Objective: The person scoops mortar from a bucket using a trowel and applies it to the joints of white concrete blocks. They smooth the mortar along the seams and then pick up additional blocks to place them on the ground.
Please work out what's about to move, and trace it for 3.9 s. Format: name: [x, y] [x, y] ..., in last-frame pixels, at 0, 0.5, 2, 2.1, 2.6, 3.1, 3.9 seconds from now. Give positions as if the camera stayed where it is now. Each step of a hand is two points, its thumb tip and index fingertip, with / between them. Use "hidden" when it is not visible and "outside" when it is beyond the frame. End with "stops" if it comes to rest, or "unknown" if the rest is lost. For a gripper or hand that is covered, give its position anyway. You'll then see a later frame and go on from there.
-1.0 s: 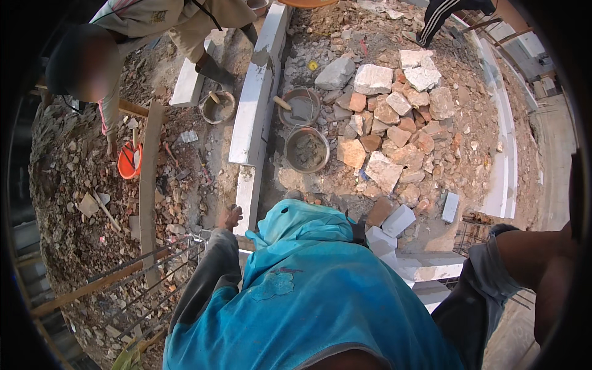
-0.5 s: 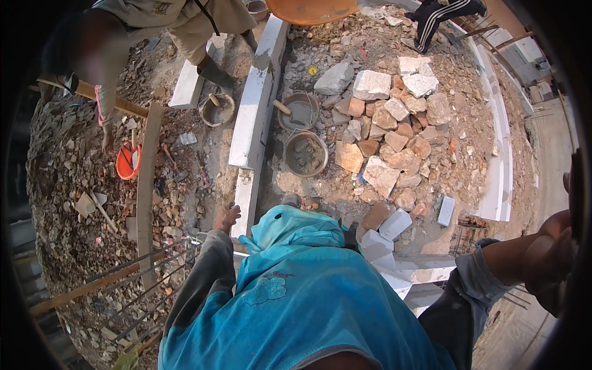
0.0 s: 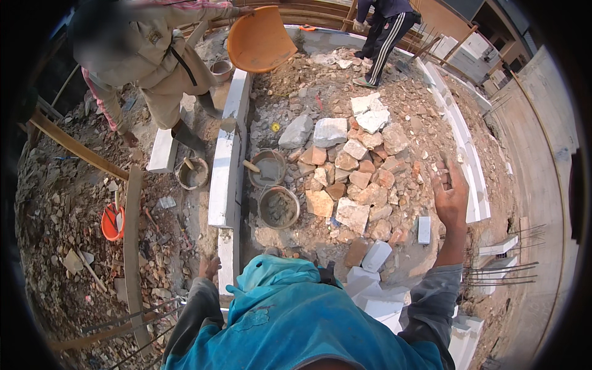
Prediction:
blue hand saw with orange handle: hidden hidden [450, 83] [450, 83] [450, 83] [431, 152] [434, 314]
round white tape measure: hidden hidden hidden [448, 55] [448, 55] [446, 112] [456, 301]
left hand: [218, 257]/[218, 258] [223, 254]/[220, 247] [355, 121]/[349, 117] [379, 116]/[373, 115] [444, 120]/[434, 90] [445, 106]/[440, 111] [445, 282]/[440, 277]
right hand: [435, 177]/[444, 155] [430, 240]/[428, 240] [413, 294]/[418, 289] [410, 281]/[415, 277] [410, 248]/[419, 248] [402, 271]/[409, 274] [382, 302]/[377, 301]

